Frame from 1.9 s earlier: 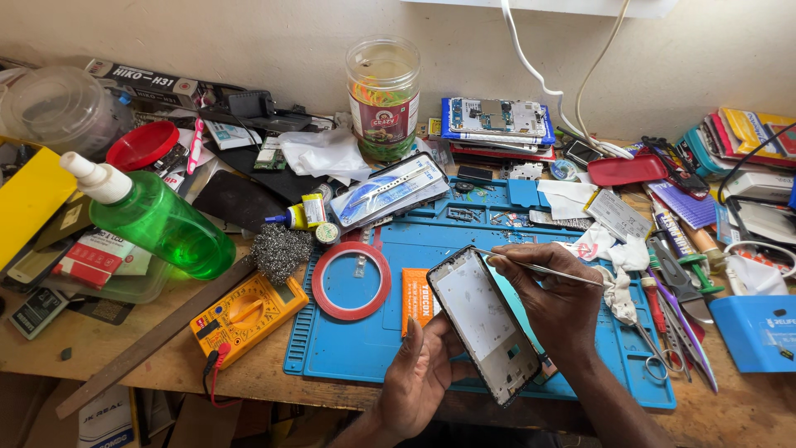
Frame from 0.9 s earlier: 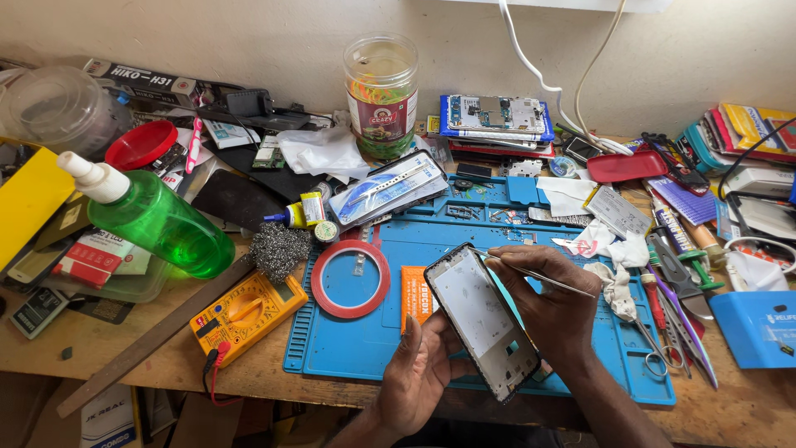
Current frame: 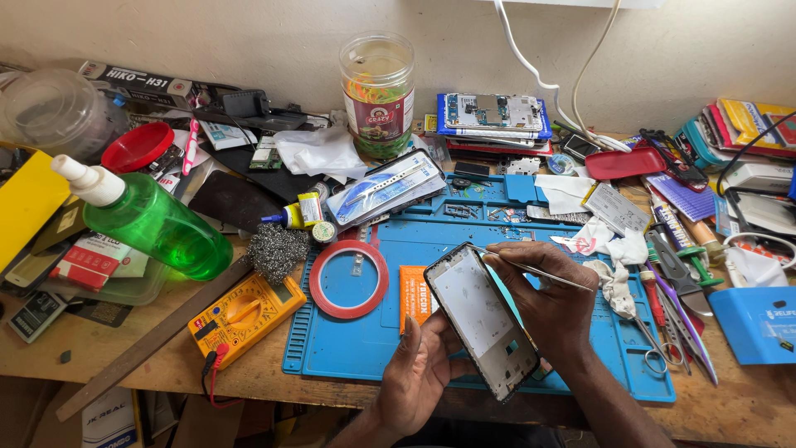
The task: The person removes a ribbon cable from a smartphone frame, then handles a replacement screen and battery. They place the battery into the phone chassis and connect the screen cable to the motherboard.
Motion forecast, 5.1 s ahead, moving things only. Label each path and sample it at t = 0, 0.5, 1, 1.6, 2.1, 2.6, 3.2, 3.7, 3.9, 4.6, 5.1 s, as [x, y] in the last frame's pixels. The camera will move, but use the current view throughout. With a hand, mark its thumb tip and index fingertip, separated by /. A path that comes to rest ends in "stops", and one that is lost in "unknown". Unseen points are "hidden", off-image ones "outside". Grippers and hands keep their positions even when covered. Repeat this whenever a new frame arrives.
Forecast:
smartphone frame: [481, 321] [477, 319] [481, 323] [482, 325] [430, 290] [414, 291] [427, 284] [433, 285] [430, 288] [443, 277] [445, 273]
metal tweezers: [537, 271] [575, 255] [554, 258] [546, 268] [578, 289] stops
replacement screen with teal backing: [510, 302] [510, 302] [510, 302] [510, 302] [510, 302] [523, 321] [621, 312] [546, 307] [517, 298] [483, 279] [478, 259]
left hand: [405, 319]/[479, 312] [400, 316]/[471, 308] [402, 315]/[470, 309] [401, 316]/[474, 312] [351, 311]/[417, 279] [335, 302]/[402, 275] [355, 293]/[417, 267] [367, 299]/[430, 275] [364, 302]/[427, 276] [383, 292]/[454, 270] [393, 287]/[457, 268]
right hand: [492, 264]/[498, 255] [532, 246]/[542, 244] [514, 257]/[521, 248] [505, 263]/[512, 253] [574, 308]/[598, 259] [535, 339]/[554, 309] [682, 330]/[634, 278] [542, 330]/[554, 254] [519, 349]/[530, 262] [476, 327]/[495, 216] [466, 314]/[495, 208]

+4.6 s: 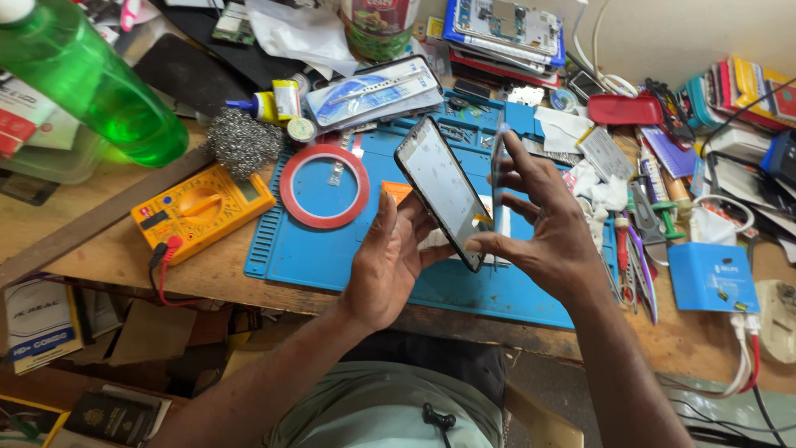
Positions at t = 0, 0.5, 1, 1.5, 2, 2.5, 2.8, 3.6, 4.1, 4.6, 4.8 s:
smartphone frame: [443, 193] [445, 190] [440, 186] [434, 182] [436, 178] [436, 199] [440, 195] [469, 227] [461, 210] [483, 175] [481, 172]
replacement screen with teal backing: [498, 193] [496, 170] [478, 173] [461, 180] [457, 179] [447, 189] [451, 191] [483, 231] [473, 214] [497, 177] [496, 173]
left hand: [377, 198]/[453, 190] [388, 196]/[455, 189] [393, 197]/[451, 188] [392, 197]/[450, 186] [405, 201]/[453, 179] [403, 204]/[452, 186] [420, 200]/[452, 187] [460, 194]/[469, 177] [451, 165]/[460, 155] [457, 204]/[452, 184] [458, 220]/[455, 203]
right hand: [467, 251]/[509, 136] [457, 238]/[511, 126] [443, 241]/[494, 131] [434, 241]/[479, 134] [429, 243]/[477, 139] [430, 245]/[459, 156] [423, 250]/[453, 158] [493, 220]/[498, 198] [489, 230]/[502, 191] [508, 227]/[502, 195] [500, 225]/[497, 194]

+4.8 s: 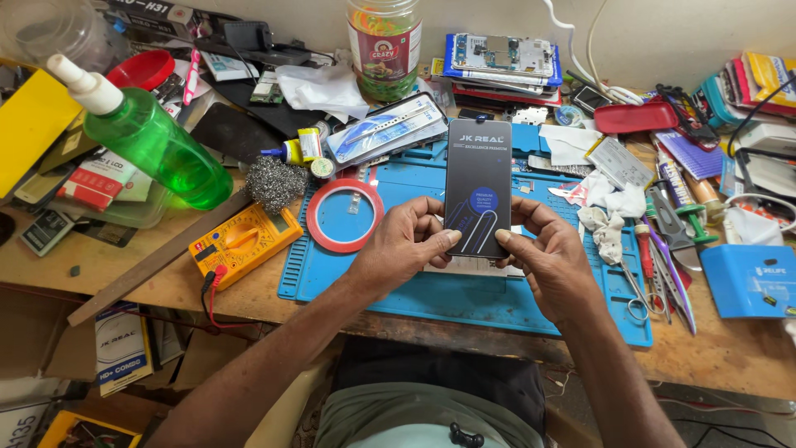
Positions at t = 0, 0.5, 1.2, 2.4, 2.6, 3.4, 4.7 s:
smartphone frame: [478, 188] [484, 206] [456, 240] [436, 240] [426, 239] [411, 236] [416, 234]
replacement screen with teal backing: [478, 188] [484, 206] hidden hidden hidden hidden hidden
left hand: [458, 234]/[458, 219] [460, 242]/[453, 219] [411, 262]/[417, 224] [397, 252]/[405, 230] [389, 261]/[397, 238] [380, 262]/[391, 237] [390, 258]/[403, 234]
right hand: [499, 235]/[498, 207] [503, 249]/[507, 215] [514, 274]/[490, 251] [461, 261]/[452, 246] [452, 257]/[433, 241] [445, 258]/[413, 244] [452, 258]/[419, 241]

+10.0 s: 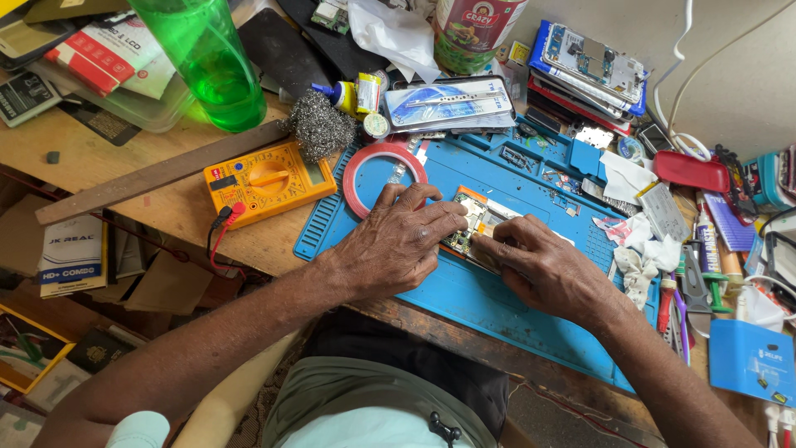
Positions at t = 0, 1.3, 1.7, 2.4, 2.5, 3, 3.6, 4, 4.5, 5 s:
smartphone frame: [479, 229] [497, 265] [497, 267] [501, 259] [496, 257] [502, 240] [509, 263] [506, 261] [513, 261] [529, 262]
flat white and orange box: [499, 209] [524, 320] [542, 308] stops
left hand: [430, 254]/[462, 223] [436, 242]/[468, 218] [433, 248]/[467, 214] [458, 269]/[476, 234] [457, 268]/[477, 233] [453, 267]/[485, 223] [450, 268]/[481, 227] [451, 271]/[480, 227] [474, 269]/[514, 231] [496, 258]/[503, 251]
right hand: [504, 272]/[475, 242] [506, 256]/[500, 240] [493, 247]/[479, 230] [508, 250]/[496, 233] [511, 285]/[500, 257] [484, 296]/[489, 245] [550, 276]/[545, 250] [526, 287]/[532, 285] [516, 308]/[527, 265] [538, 299]/[536, 289]

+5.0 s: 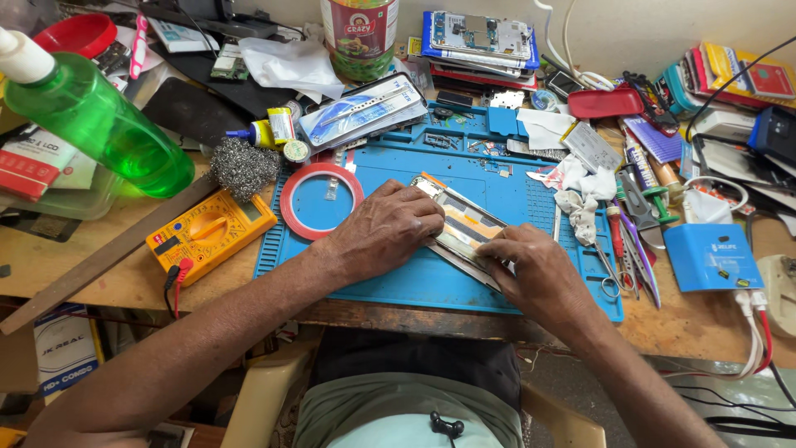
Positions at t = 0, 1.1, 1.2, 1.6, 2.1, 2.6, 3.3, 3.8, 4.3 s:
smartphone frame: [465, 231] [467, 225] [467, 231] [461, 224] [459, 226] [465, 223] [462, 206] [492, 176] [492, 176]
silver phone battery: [591, 148] [582, 143] [587, 146] [692, 87] [635, 130] [672, 97] [594, 99] [554, 157] [510, 172]
white tissue sheet: [545, 128] [545, 128] [545, 128] [675, 44] [627, 81] [631, 75] [530, 80] [547, 108] [415, 70]
left hand: [431, 238]/[434, 230] [456, 265]/[482, 257] [456, 273]/[483, 261] [469, 311]/[478, 256] [473, 320]/[481, 258] [473, 319]/[487, 257] [479, 322]/[479, 248] [513, 156]/[531, 99] [388, 135]/[402, 133]
right hand: [486, 263]/[482, 254] [589, 168]/[601, 135] [583, 175]/[601, 130] [691, 89]/[697, 92] [650, 144]/[644, 129] [684, 115]/[700, 98] [584, 126]/[580, 111] [581, 160]/[572, 149] [541, 170]/[535, 158]

